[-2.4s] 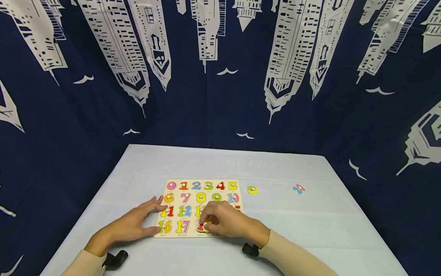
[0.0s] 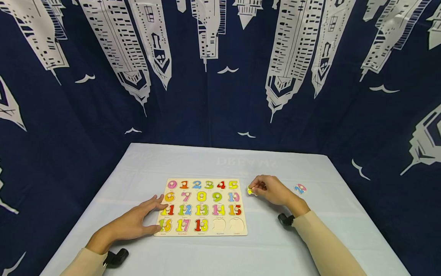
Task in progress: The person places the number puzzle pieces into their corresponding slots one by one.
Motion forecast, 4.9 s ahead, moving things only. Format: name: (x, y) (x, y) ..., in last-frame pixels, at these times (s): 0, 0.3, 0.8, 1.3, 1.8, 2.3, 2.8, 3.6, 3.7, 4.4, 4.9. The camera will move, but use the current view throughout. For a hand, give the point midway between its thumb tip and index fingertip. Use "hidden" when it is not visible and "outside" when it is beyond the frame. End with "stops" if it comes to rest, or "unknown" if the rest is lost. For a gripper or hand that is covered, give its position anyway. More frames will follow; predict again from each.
yellow and green number 19 puzzle piece: (252, 190) (246, 197) (224, 221) (218, 225) stops
blue and pink number 20 puzzle piece: (300, 189) (300, 189) (300, 189) (300, 189) (300, 189) (300, 189) (300, 189) (288, 193) (284, 193) (245, 216) (236, 225)
right hand: (256, 190) (249, 198) (229, 221) (222, 227) (224, 225) (258, 203) (303, 187) (295, 192) (290, 193) (252, 217) (242, 227)

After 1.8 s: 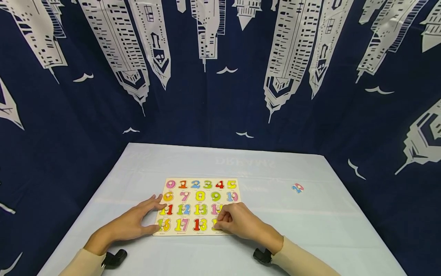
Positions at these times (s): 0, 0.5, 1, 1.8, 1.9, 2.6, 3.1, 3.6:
blue and pink number 20 puzzle piece: (298, 188) (298, 188) (298, 188) (286, 192) (283, 192) (245, 215) (235, 224) hidden
right hand: (223, 225) (257, 202) (301, 187) (292, 192) (288, 192) (251, 216) (241, 226) unknown

